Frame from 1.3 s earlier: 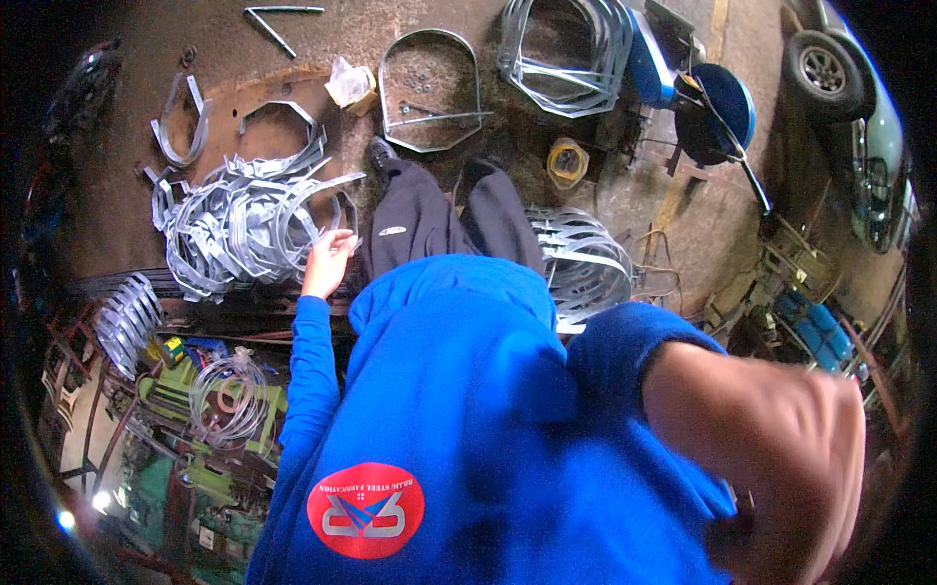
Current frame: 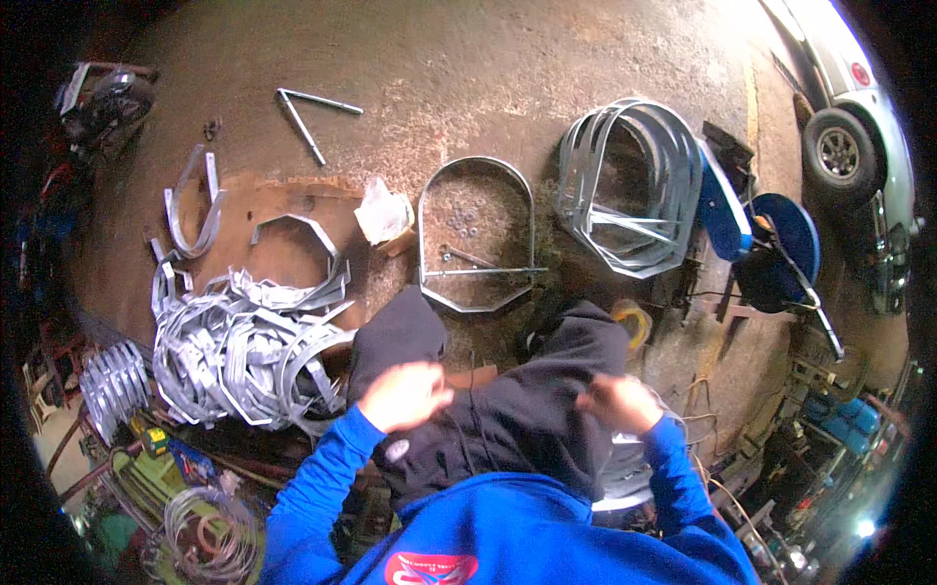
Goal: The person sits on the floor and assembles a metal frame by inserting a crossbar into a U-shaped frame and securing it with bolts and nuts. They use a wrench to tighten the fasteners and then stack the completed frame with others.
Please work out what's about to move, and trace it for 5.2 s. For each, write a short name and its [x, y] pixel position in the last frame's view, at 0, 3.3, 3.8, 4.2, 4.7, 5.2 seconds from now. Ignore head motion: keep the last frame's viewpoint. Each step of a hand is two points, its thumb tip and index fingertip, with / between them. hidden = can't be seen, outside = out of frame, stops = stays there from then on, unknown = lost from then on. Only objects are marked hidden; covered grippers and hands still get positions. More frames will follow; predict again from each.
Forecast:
left hand: [444, 394]/[432, 385] [408, 268]/[405, 265] [418, 270]/[415, 267] stops
right hand: [586, 404]/[602, 397] [494, 266]/[487, 259] [493, 270]/[483, 263] [489, 273]/[482, 266] [487, 276]/[481, 267] [482, 274]/[475, 268]

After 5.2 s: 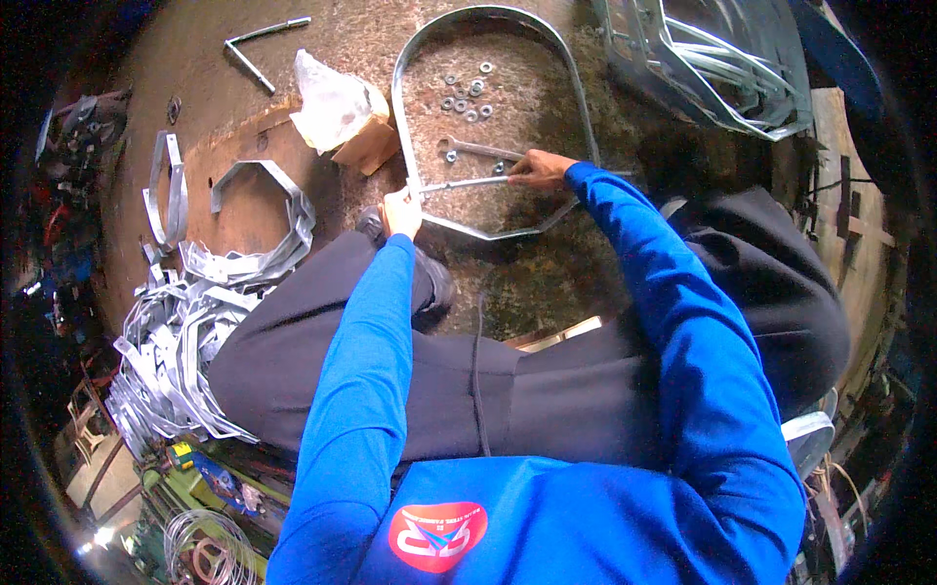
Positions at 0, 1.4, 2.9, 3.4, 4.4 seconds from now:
threaded metal crossbar rod: [518, 178] [496, 179] stops
left hand: [418, 193]/[414, 195] [420, 201]/[414, 196] [398, 201]/[395, 199] [394, 197]/[387, 194] [513, 173]/[519, 161]
right hand: [511, 180]/[501, 176] [484, 188]/[476, 179] [502, 179]/[476, 175] [523, 172]/[529, 158] [572, 172]/[574, 169]

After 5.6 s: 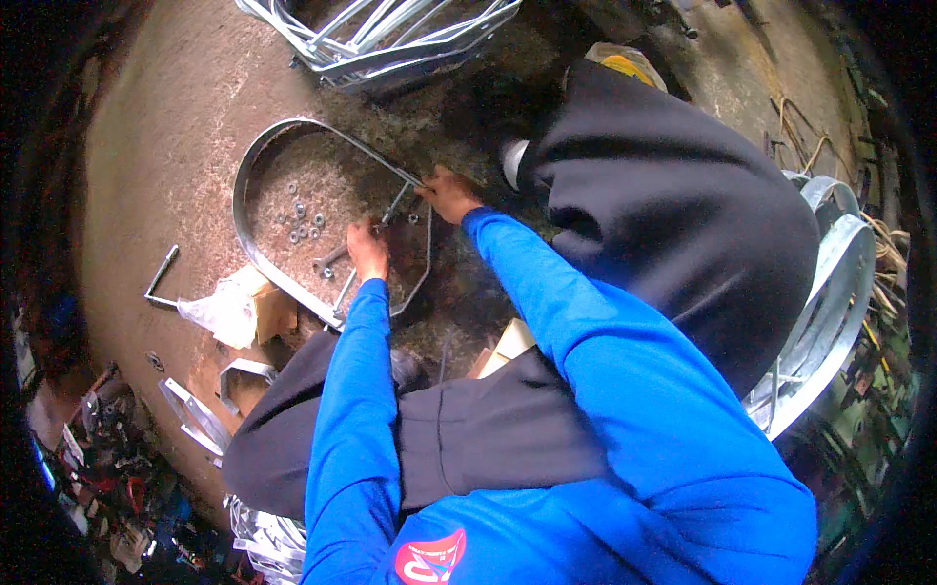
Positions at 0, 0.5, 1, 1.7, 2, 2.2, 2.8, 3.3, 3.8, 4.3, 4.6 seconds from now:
threaded metal crossbar rod: [372, 244] [367, 245] [368, 247] [364, 254] [365, 255] [364, 255] [362, 264] [363, 254] [370, 255] [386, 241] [384, 251]
U-shaped galvanized metal frame: [334, 221] [329, 228] [329, 227] [332, 225] [333, 229] [335, 223] [338, 223] [340, 208] [342, 220] [353, 199] [354, 212]
left hand: [381, 232]/[373, 219] [372, 239]/[369, 230] [380, 230]/[373, 225] [386, 228]/[382, 220] [386, 228]/[382, 221] [383, 221]/[380, 216] [382, 219]/[383, 213] [369, 223]/[362, 218] [339, 316]/[341, 316] [342, 304]/[342, 303] [342, 314]/[341, 315]
right hand: [420, 195]/[415, 190] [407, 201]/[411, 199] [412, 200]/[418, 190] [420, 190]/[419, 185] [424, 194]/[422, 189] [422, 190]/[426, 177] [421, 181]/[428, 165] [425, 164]/[440, 155] [423, 152]/[438, 147] [449, 144]/[464, 135] [447, 149]/[462, 148]

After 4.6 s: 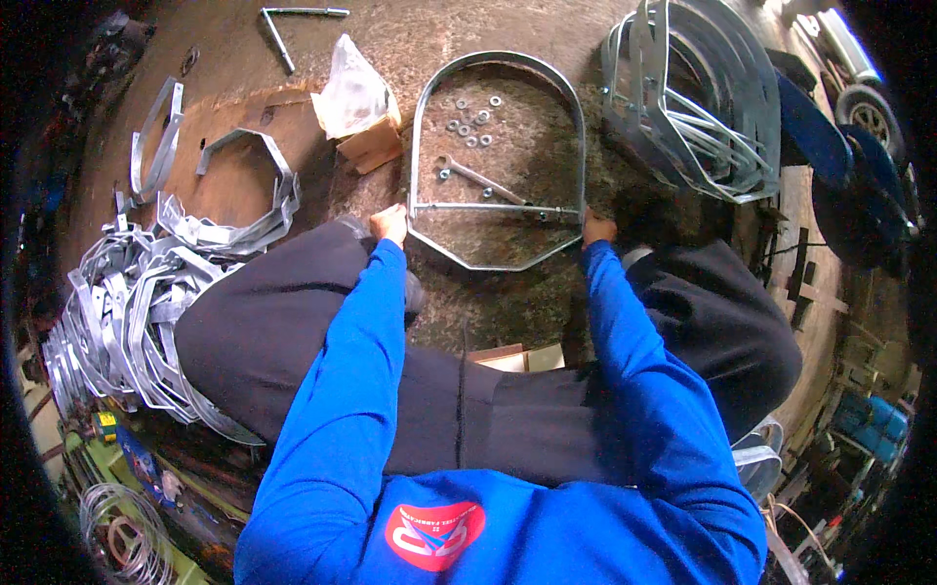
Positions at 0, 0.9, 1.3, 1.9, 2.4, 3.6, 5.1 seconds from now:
threaded metal crossbar rod: [495, 208] [499, 207] [499, 207] [508, 198] [516, 196] [500, 203] [505, 210]
U-shaped galvanized metal frame: [496, 161] [503, 159] [503, 159] [513, 150] [521, 148] [504, 157] [500, 162]
small steel hex nut: [488, 192] [488, 192] [488, 192] [488, 192] [488, 192] [488, 192] [599, 208]
left hand: [405, 205]/[400, 204] [475, 146]/[472, 137] [444, 148]/[440, 144] [396, 197]/[395, 195] [414, 191]/[413, 189] [400, 200]/[399, 207] [414, 166]/[411, 162]
right hand: [586, 205]/[589, 215] [499, 143]/[500, 134] [515, 143]/[522, 133] [588, 204]/[593, 205] [599, 213]/[610, 203] [598, 204]/[601, 211] [596, 206]/[597, 203]

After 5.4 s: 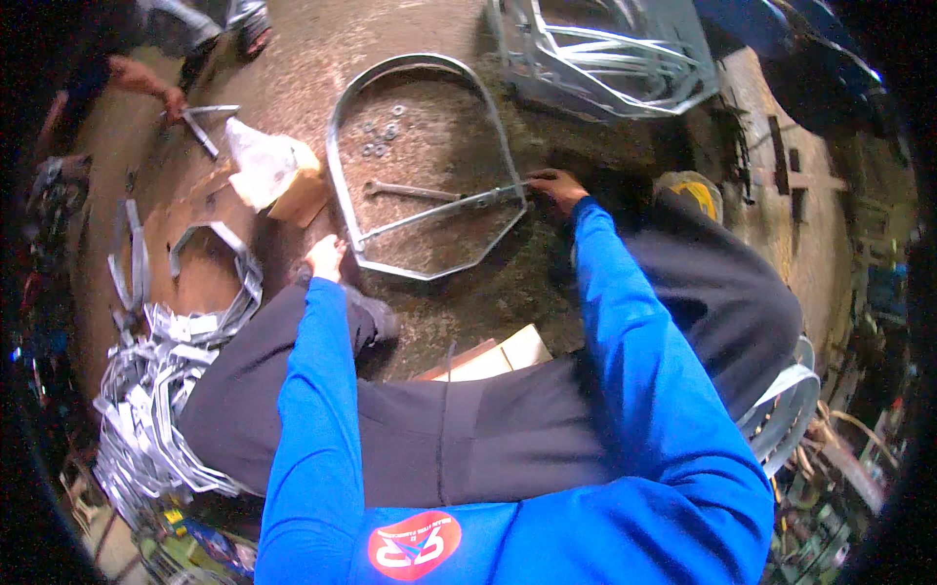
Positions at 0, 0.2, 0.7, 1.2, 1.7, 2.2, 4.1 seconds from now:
small steel hex nut: hidden [330, 251] [345, 247] stops
right hand: [531, 182]/[531, 174] [523, 185]/[521, 180] [533, 182]/[532, 175] [530, 176]/[531, 180] [534, 170]/[543, 181] [535, 175]/[539, 178] [538, 170]/[538, 155]

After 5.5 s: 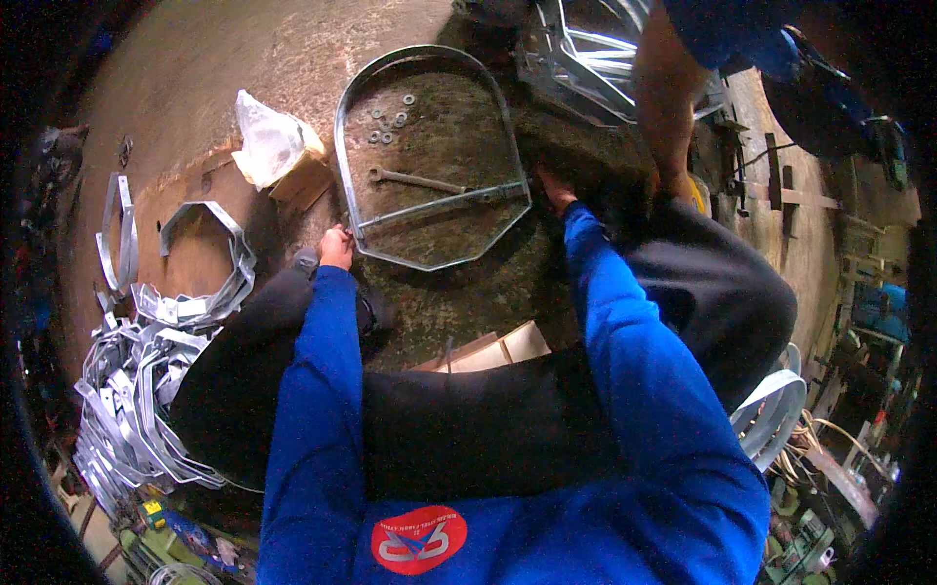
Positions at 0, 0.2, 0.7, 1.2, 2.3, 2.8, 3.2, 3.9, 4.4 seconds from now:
threaded metal crossbar rod: [439, 202] [437, 201] [444, 207] [454, 207] [447, 196] [460, 195] [448, 203] [443, 203] [439, 201]
U-shaped galvanized metal frame: [432, 158] [426, 158] [436, 163] [445, 164] [438, 150] [452, 151] [438, 160] [435, 157] [428, 155]
left hand: [336, 221]/[344, 228] [340, 219]/[345, 230] [351, 224]/[358, 224] [359, 225]/[365, 227] [353, 220]/[353, 216] [365, 214]/[367, 225] [357, 222]/[361, 233] [355, 224]/[353, 233] [351, 223]/[354, 228]
right hand: [541, 176]/[546, 168] [534, 177]/[539, 169] [536, 183]/[542, 178] [540, 187]/[546, 184] [528, 178]/[543, 182] [544, 170]/[564, 180] [531, 178]/[550, 186] [529, 184]/[542, 187] [523, 180]/[533, 178]

